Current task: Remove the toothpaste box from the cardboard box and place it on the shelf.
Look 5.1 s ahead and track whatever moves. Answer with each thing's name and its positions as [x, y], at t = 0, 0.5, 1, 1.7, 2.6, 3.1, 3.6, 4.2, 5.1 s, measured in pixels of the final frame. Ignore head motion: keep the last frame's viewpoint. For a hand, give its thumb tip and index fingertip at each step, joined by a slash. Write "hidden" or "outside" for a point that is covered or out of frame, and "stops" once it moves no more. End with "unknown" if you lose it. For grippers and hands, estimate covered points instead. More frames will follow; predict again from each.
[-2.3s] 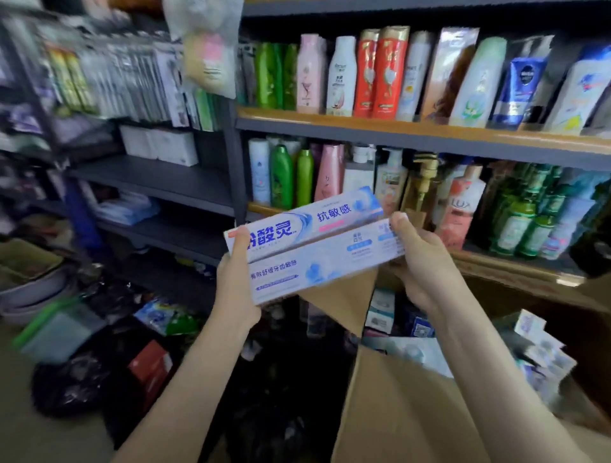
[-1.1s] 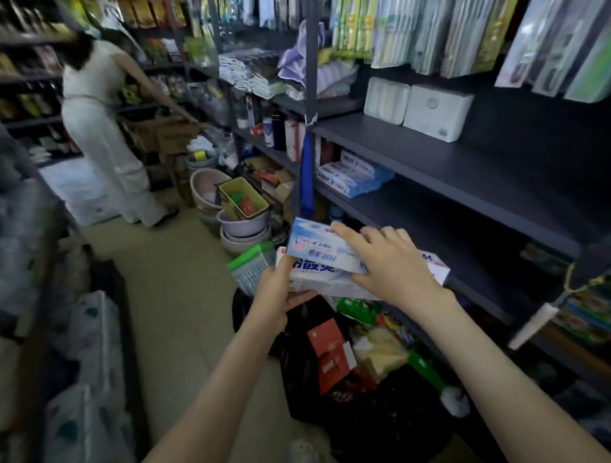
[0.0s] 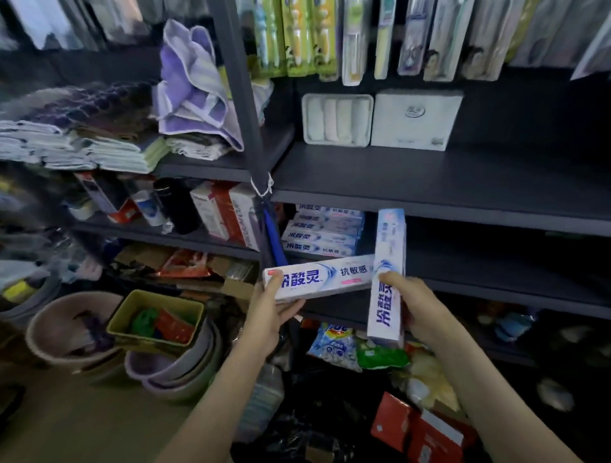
white and blue toothpaste box: [323, 277] [348, 257] [367, 260] [347, 255] [366, 247] [355, 222] [328, 216] [332, 216] hidden
white and blue toothpaste box: [388, 277] [373, 295] [420, 298] [346, 273] [356, 242] [344, 239] [327, 233] [326, 231] [379, 234]
left hand: [281, 272]/[284, 275] [315, 277]/[313, 276] [342, 287]/[335, 281] [364, 309]/[332, 265] [353, 278]/[349, 237] [343, 236]/[346, 203] [317, 227]/[323, 205] [339, 225]/[333, 204] outside
right hand: [375, 276]/[377, 285] [361, 269]/[351, 263] [382, 269]/[371, 256] [346, 263]/[334, 263] [398, 246]/[398, 254] [383, 225]/[377, 231] [357, 215]/[356, 214] [356, 221]/[354, 214] outside

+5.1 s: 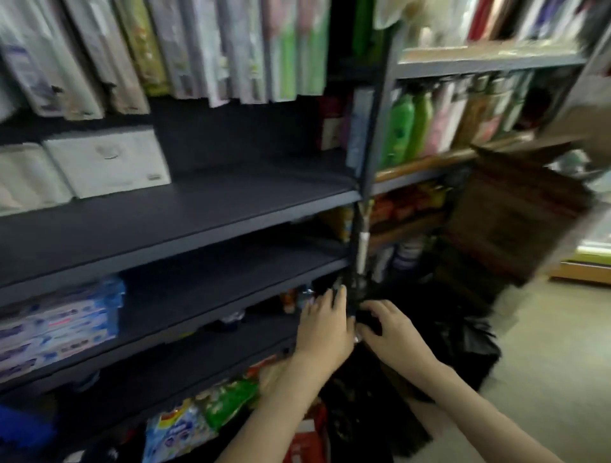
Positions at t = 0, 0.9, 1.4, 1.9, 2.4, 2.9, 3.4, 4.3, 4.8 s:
teal toothpaste box: hidden outside [586, 187] outside outside outside [585, 168] [594, 152] [601, 181]
teal toothpaste box: hidden hidden hidden outside outside outside [591, 189] outside [578, 212]
left hand: [353, 312]/[342, 279] outside [580, 183]/[555, 179] [571, 179]/[555, 174] [592, 139]/[592, 150] [579, 142]/[584, 155] [550, 167]/[560, 174] [570, 159]/[565, 167] [572, 201]/[564, 210]
right hand: [359, 326]/[360, 305] outside [608, 170]/[603, 165] outside outside outside [607, 174]/[599, 170] outside [608, 162]/[603, 170]

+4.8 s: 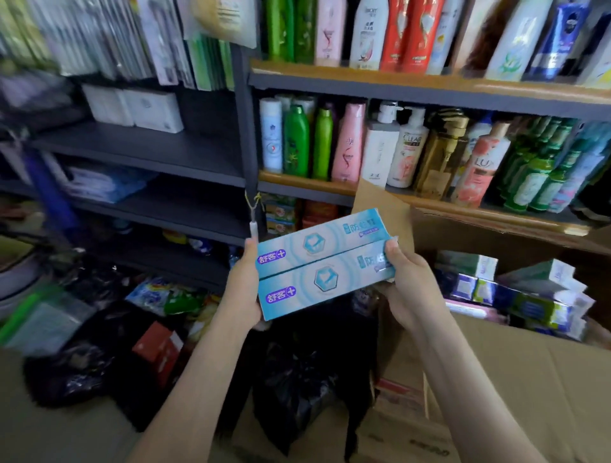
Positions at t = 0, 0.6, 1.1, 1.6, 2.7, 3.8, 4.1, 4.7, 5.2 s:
teal toothpaste box: [320, 242] [137, 233] [133, 212] [98, 203] [150, 192] [158, 194] [161, 187] [168, 177] hidden
teal toothpaste box: [327, 280] [146, 266] [130, 237] [91, 219] [141, 204] [144, 201] [151, 195] [160, 184] [116, 164]
left hand: [256, 236]/[282, 255] [82, 230]/[107, 254] [96, 206]/[109, 221] [72, 195]/[80, 211] [136, 182]/[137, 186] [151, 211]/[155, 198] [156, 194]/[160, 181] [164, 191]/[169, 174] [133, 221]/[149, 206]
right hand: [386, 240]/[368, 244] [179, 226]/[184, 238] [167, 212]/[168, 221] [130, 206]/[131, 213] [165, 194]/[171, 191] [172, 219]/[169, 198] [175, 216]/[177, 197] [172, 187]/[177, 173] [130, 226]/[153, 214]

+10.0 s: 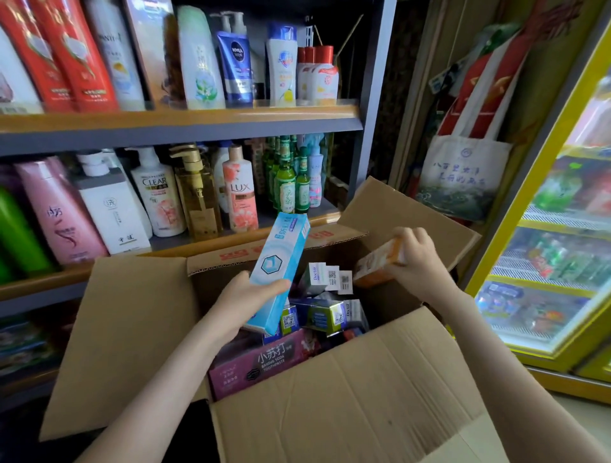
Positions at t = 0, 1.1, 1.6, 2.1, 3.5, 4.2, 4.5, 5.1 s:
teal toothpaste box: [276, 271] outside hidden hidden outside outside outside outside
orange toothpaste box: [380, 263] outside hidden outside outside outside outside outside
left hand: [292, 281]/[277, 280] outside unknown
right hand: [386, 263]/[391, 232] [10, 410]/[68, 383] outside outside outside outside outside outside

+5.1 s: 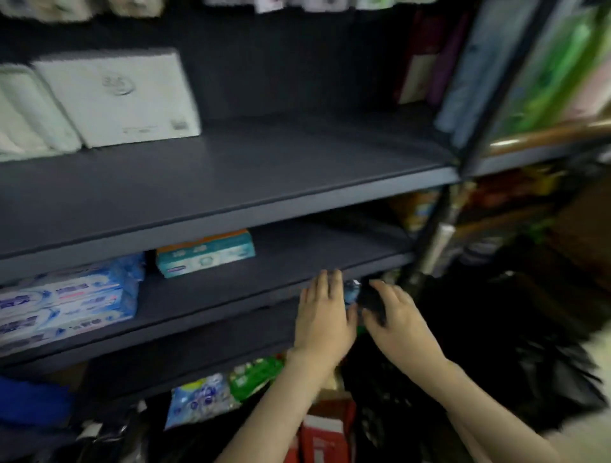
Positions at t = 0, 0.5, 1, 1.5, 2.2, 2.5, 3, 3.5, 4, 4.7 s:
left hand: [355, 297]/[336, 266] outside outside outside outside outside outside outside outside outside
right hand: [366, 317]/[371, 287] outside outside outside outside outside outside outside outside outside

